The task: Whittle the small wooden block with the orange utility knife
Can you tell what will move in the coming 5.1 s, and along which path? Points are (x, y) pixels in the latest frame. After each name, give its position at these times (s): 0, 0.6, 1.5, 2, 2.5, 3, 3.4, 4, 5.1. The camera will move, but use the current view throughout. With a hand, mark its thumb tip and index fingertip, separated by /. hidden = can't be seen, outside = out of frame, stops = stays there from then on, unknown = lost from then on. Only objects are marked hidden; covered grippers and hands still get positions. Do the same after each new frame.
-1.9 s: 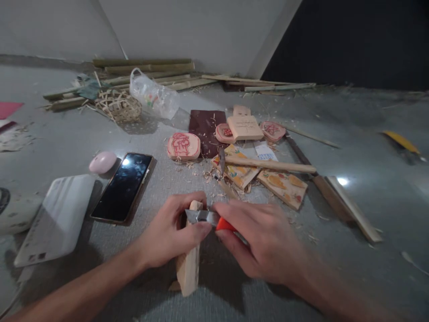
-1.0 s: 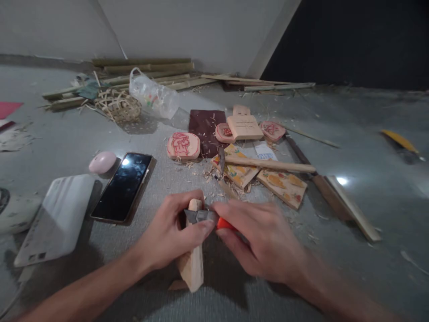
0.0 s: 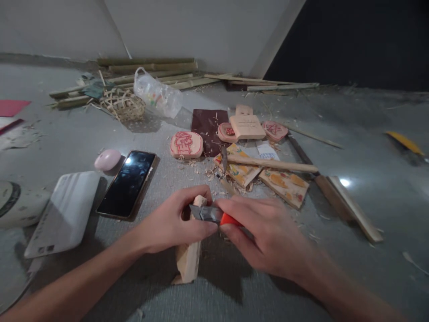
small wooden block: (191, 241) (192, 242) (193, 237) (194, 239) (194, 239) (196, 237) (196, 237) (201, 215) (208, 210)
orange utility knife: (227, 218) (227, 220) (232, 208) (229, 216) (231, 211) (229, 219) (227, 220) (229, 207) (239, 196)
left hand: (219, 228)/(204, 218) (218, 229)/(201, 220) (219, 212)/(207, 215) (220, 219)/(206, 216) (216, 213)/(201, 216) (221, 220)/(205, 217) (220, 217)/(203, 216) (218, 212)/(210, 190) (224, 243)/(216, 191)
right hand: (224, 225)/(217, 216) (224, 225)/(218, 217) (230, 213)/(224, 204) (228, 221)/(220, 215) (229, 216)/(223, 208) (229, 223)/(222, 220) (224, 224)/(218, 212) (227, 212)/(222, 203) (235, 201)/(228, 194)

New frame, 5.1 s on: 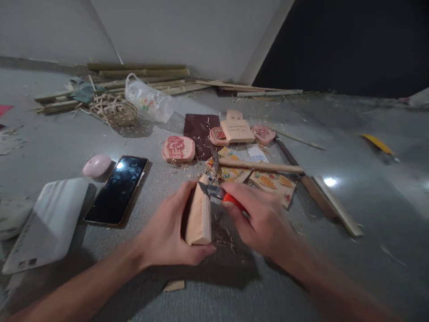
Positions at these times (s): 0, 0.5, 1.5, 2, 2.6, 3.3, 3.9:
small wooden block: (199, 213) (201, 212) (195, 209) (196, 208) (199, 218) (200, 203) (195, 201)
orange utility knife: (229, 199) (229, 198) (236, 213) (235, 217) (234, 214) (230, 203) (227, 201)
left hand: (215, 245)/(208, 194) (219, 242)/(202, 189) (217, 242)/(207, 182) (217, 240)/(204, 181) (220, 253)/(210, 193) (216, 227)/(210, 183) (192, 222)/(210, 176)
right hand: (225, 204)/(219, 197) (226, 202)/(221, 193) (226, 222)/(229, 219) (232, 227)/(232, 224) (235, 207)/(240, 224) (231, 193)/(232, 210) (220, 205)/(226, 213)

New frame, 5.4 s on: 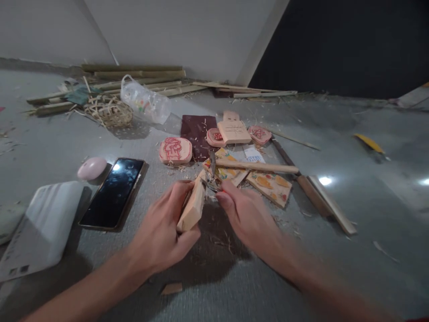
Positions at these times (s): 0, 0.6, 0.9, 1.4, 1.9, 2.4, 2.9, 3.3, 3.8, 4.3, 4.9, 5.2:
small wooden block: (192, 204) (189, 199) (190, 200) (191, 201) (191, 200) (190, 197) (190, 202) (192, 201) (192, 199) (190, 196) stops
orange utility knife: (222, 191) (230, 185) (221, 209) (220, 208) (219, 208) (220, 204) (226, 191) (221, 208) (223, 199) (220, 207) (221, 201) (222, 201)
left hand: (190, 220)/(200, 195) (191, 215)/(200, 188) (191, 219)/(201, 188) (191, 221)/(202, 188) (191, 221)/(202, 188) (190, 218)/(199, 190) (189, 217)/(197, 189) (193, 218)/(198, 189) (192, 220)/(201, 192) (191, 213)/(196, 186) stops
right hand: (216, 194)/(221, 204) (230, 187)/(233, 207) (213, 215)/(223, 225) (212, 213)/(220, 225) (213, 213)/(220, 224) (212, 208)/(220, 214) (216, 192)/(224, 201) (213, 214)/(225, 221) (215, 200)/(223, 205) (213, 209)/(223, 219) (212, 206)/(223, 211) (211, 205)/(222, 211)

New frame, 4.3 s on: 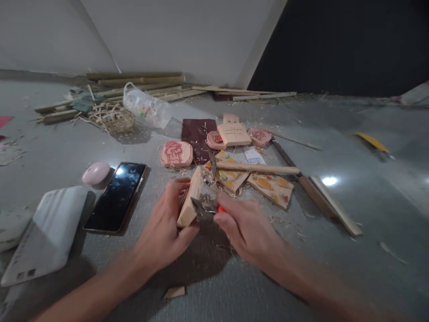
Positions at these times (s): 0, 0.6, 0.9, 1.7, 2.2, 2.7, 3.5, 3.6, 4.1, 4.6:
orange utility knife: (221, 209) (222, 204) (222, 204) (224, 191) (223, 208) (225, 202) (224, 201) (224, 199) (222, 198) (221, 188)
left hand: (192, 216)/(196, 188) (192, 219)/(198, 189) (192, 219)/(196, 189) (193, 225)/(199, 197) (194, 223)/(198, 196) (196, 224)/(200, 199) (193, 221)/(198, 196) (193, 221)/(198, 196) (195, 219)/(198, 197) (192, 222)/(199, 197)
right hand: (213, 211)/(224, 221) (212, 209)/(224, 214) (211, 207)/(222, 213) (216, 194)/(224, 203) (213, 212)/(225, 221) (217, 201)/(225, 208) (214, 203)/(227, 213) (214, 201)/(226, 210) (213, 199)/(220, 206) (214, 193)/(221, 202)

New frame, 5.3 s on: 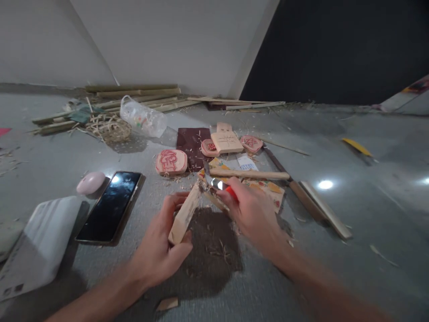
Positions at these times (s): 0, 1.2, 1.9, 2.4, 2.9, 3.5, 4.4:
small wooden block: (185, 213) (190, 217) (190, 219) (189, 222) (184, 212) (178, 198) (188, 200)
orange utility knife: (230, 191) (232, 191) (225, 199) (232, 190) (224, 205) (223, 204) (220, 207)
left hand: (186, 232)/(195, 201) (185, 241)/(194, 208) (183, 240)/(194, 209) (189, 245)/(199, 210) (188, 228)/(191, 199) (182, 209)/(184, 196) (190, 215)/(195, 220)
right hand: (218, 194)/(229, 201) (222, 192)/(229, 200) (211, 202)/(227, 209) (224, 192)/(230, 200) (212, 208)/(221, 212) (213, 207)/(219, 211) (211, 211)/(216, 213)

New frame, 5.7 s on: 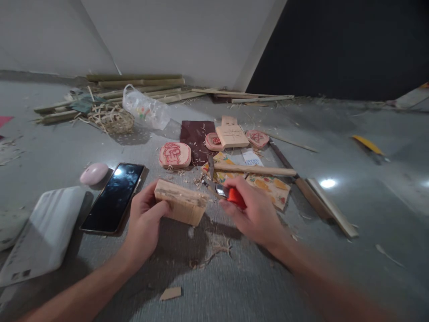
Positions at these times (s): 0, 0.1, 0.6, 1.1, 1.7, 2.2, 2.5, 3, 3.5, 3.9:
small wooden block: (181, 202) (181, 201) (178, 196) (177, 197) (197, 193) (199, 198) (194, 202) (184, 198) stops
orange utility knife: (234, 196) (234, 194) (229, 186) (233, 196) (237, 195) (239, 198) (230, 221) (217, 215) (220, 218) (221, 216)
left hand: (170, 208)/(173, 195) (170, 207)/(173, 194) (168, 204)/(170, 191) (172, 201)/(172, 186) (188, 197)/(182, 173) (201, 217)/(192, 176) (197, 226)/(189, 172) (189, 215)/(192, 176) (189, 215)/(184, 186) (184, 217)/(182, 184)
right hand: (221, 201)/(223, 194) (221, 199)/(223, 191) (226, 192)/(224, 184) (225, 199)/(220, 193) (226, 195)/(224, 195) (217, 201)/(222, 197) (215, 222)/(214, 221) (208, 224)/(207, 216) (211, 223)/(214, 224) (211, 220)/(219, 227)

